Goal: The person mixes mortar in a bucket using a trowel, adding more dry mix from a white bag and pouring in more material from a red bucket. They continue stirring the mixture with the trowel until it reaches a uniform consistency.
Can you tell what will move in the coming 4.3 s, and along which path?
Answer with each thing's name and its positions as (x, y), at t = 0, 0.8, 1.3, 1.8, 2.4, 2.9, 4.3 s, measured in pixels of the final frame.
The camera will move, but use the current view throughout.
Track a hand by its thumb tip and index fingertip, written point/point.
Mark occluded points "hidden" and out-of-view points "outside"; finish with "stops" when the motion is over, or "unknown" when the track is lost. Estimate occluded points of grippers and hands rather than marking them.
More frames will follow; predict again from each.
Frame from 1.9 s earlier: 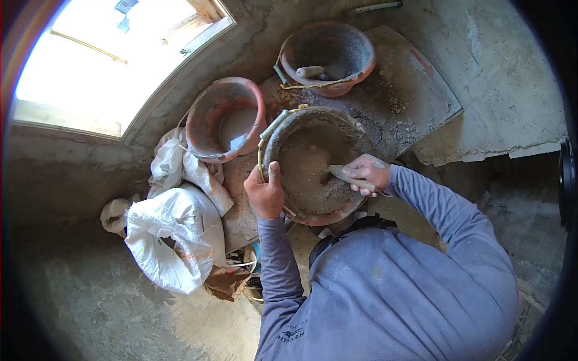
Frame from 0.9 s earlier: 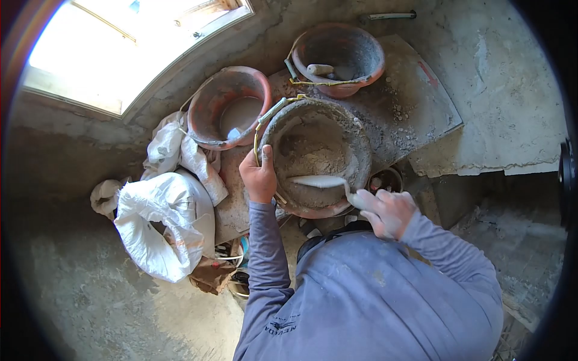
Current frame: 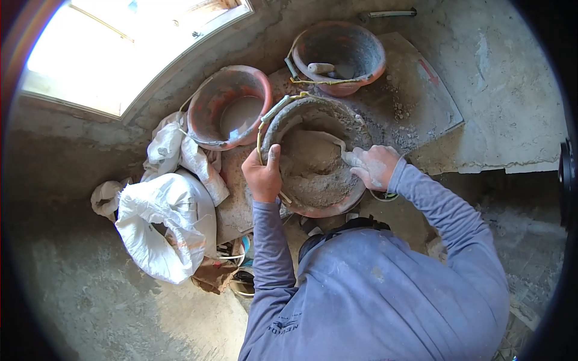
metal trowel with wooden handle: (336, 146) (344, 162) (332, 167) (336, 167) (340, 187) (346, 183) (322, 170)
mortar-coated mixing bucket: (316, 157) (320, 160) (314, 160) (319, 161) (314, 159) (315, 160) (298, 164)
left hand: (278, 146)/(276, 148) (287, 148)/(280, 147) (281, 155)/(277, 156) (278, 153)/(279, 155) (268, 152)/(272, 157) (268, 152)/(273, 166) (236, 183)/(252, 173)
right hand: (355, 171)/(361, 159) (358, 175)/(368, 180) (343, 167)/(348, 180) (356, 177)/(358, 186) (367, 219)/(362, 196) (377, 219)/(375, 197) (338, 198)/(344, 185)

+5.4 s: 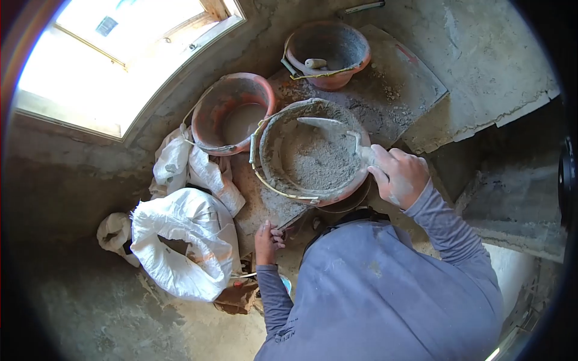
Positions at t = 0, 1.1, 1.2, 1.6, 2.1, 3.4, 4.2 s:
metal trowel with wooden handle: (348, 135) (350, 139) (346, 139) (327, 141) (176, 248) (170, 258) (317, 160)
left hand: (265, 221)/(274, 227) (284, 253)/(292, 255) (272, 266)/(281, 266) (206, 312)/(214, 302) (171, 280)/(170, 264) (206, 282)/(213, 274) (254, 244)/(264, 242)
right hand: (373, 171)/(376, 149) (386, 154)/(379, 137) (384, 154)/(378, 139) (370, 164)/(366, 158) (198, 258)/(196, 249) (179, 259)/(201, 263) (357, 179)/(361, 185)

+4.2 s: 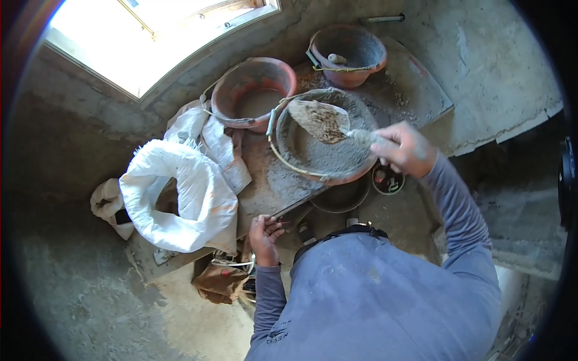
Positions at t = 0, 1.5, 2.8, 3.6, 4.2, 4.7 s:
metal trowel with wooden handle: (338, 129) (346, 126) (360, 113) (358, 127) (348, 146) (361, 134)
left hand: (258, 218)/(268, 217) (282, 182)/(306, 171) (290, 215)/(302, 218) (290, 218)/(300, 220) (281, 230)/(289, 233) (288, 223)/(296, 227)
right hand: (373, 148)/(375, 158) (359, 138)/(366, 132) (374, 125)/(386, 118) (363, 142)/(372, 134) (347, 141)/(366, 159) (384, 157)/(391, 141)

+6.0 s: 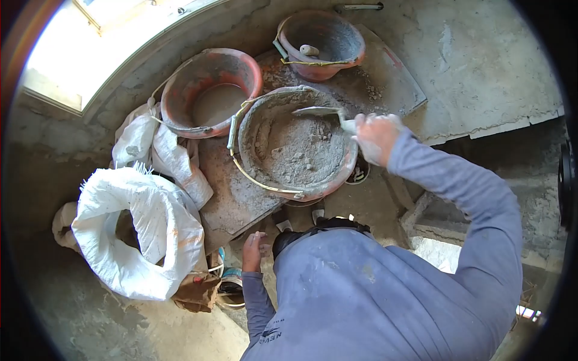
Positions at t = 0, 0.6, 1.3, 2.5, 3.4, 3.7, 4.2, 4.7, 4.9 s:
metal trowel with wooden handle: (336, 115) (322, 143) (329, 154) (335, 147) stops
red bucket with wire handle: (211, 93) (211, 93) (211, 93) (208, 91) (180, 92) (233, 93) (284, 77) (327, 70) (343, 66)
left hand: (256, 233)/(264, 235) (247, 244)/(256, 246) (263, 215)/(271, 218) (172, 122)/(174, 124) (87, 123)/(86, 125) (106, 101)/(108, 103) (149, 65)/(146, 76) (183, 46)/(167, 63) (193, 40)/(175, 59)
right hand: (353, 137)/(367, 127) (347, 179)/(355, 160) (353, 164)/(362, 154) (381, 170)/(378, 146) (380, 156)/(376, 139) (385, 164)/(381, 148) (388, 165)/(385, 151) stops

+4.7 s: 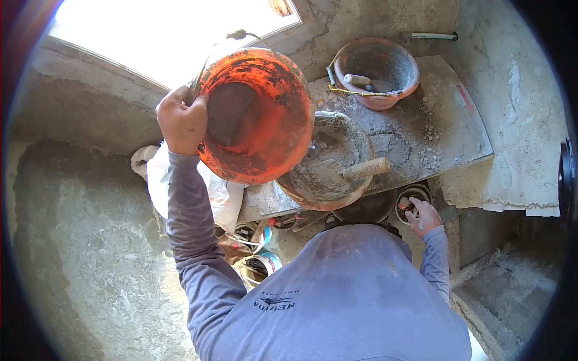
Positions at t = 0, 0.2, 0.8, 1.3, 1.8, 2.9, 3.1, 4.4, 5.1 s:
metal trowel with wooden handle: (346, 172) (346, 172) (346, 172) (346, 172) (346, 172) (346, 172) (346, 172) (336, 176) (371, 147)
mortar-coated mixing bucket: (326, 162) (326, 162) (326, 162) (326, 162) (326, 162) (326, 162) (326, 162) (326, 161) (349, 165)
red bucket with wire handle: (253, 116) (256, 114) (262, 113) (265, 111) (259, 108) (253, 102) (260, 105) (265, 103) (265, 103)
left hand: (201, 95)/(196, 102) (203, 94)/(196, 103) (208, 93)/(199, 96) (206, 93)/(200, 94) (204, 94)/(199, 93) (217, 114)/(217, 114) (227, 117)/(229, 117) (310, 208)/(309, 192) (354, 205)/(357, 192)
right hand: (409, 214)/(413, 198) (409, 215)/(413, 199) (408, 216)/(412, 201) (406, 215)/(409, 200) (406, 214)/(409, 198) (393, 216)/(398, 200) (395, 217)/(401, 202) (341, 178)/(352, 173) (374, 167)/(382, 156)

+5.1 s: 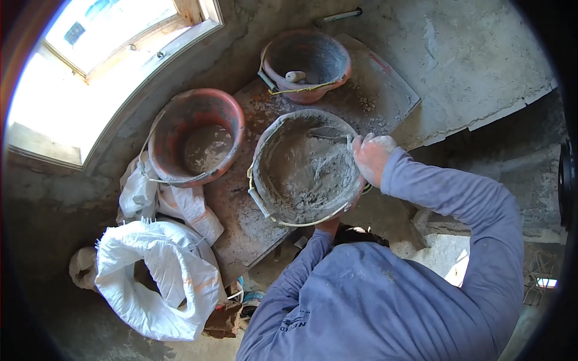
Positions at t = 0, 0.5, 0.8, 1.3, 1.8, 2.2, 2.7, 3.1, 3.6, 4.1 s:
metal trowel with wooden handle: (343, 138) (344, 146) (346, 135) (352, 166) (340, 171) (335, 165) (334, 162) (341, 159) (337, 136) (317, 138)
left hand: (334, 202)/(329, 189) (337, 207)/(333, 196) (328, 209)/(324, 197) (329, 209)/(325, 196) (330, 213)/(326, 199) (322, 206)/(314, 194) (318, 205)/(307, 193) (319, 203)/(307, 191) (322, 204)/(311, 191) (326, 205)/(315, 190)
right hand: (363, 155)/(366, 141) (366, 164)/(368, 156) (366, 163)/(366, 149) (352, 178)/(367, 176) (351, 183)/(360, 184) (359, 171)/(367, 171) (369, 166)/(359, 160) (379, 160)/(366, 153) (378, 140)/(361, 134) (344, 142)/(332, 133)

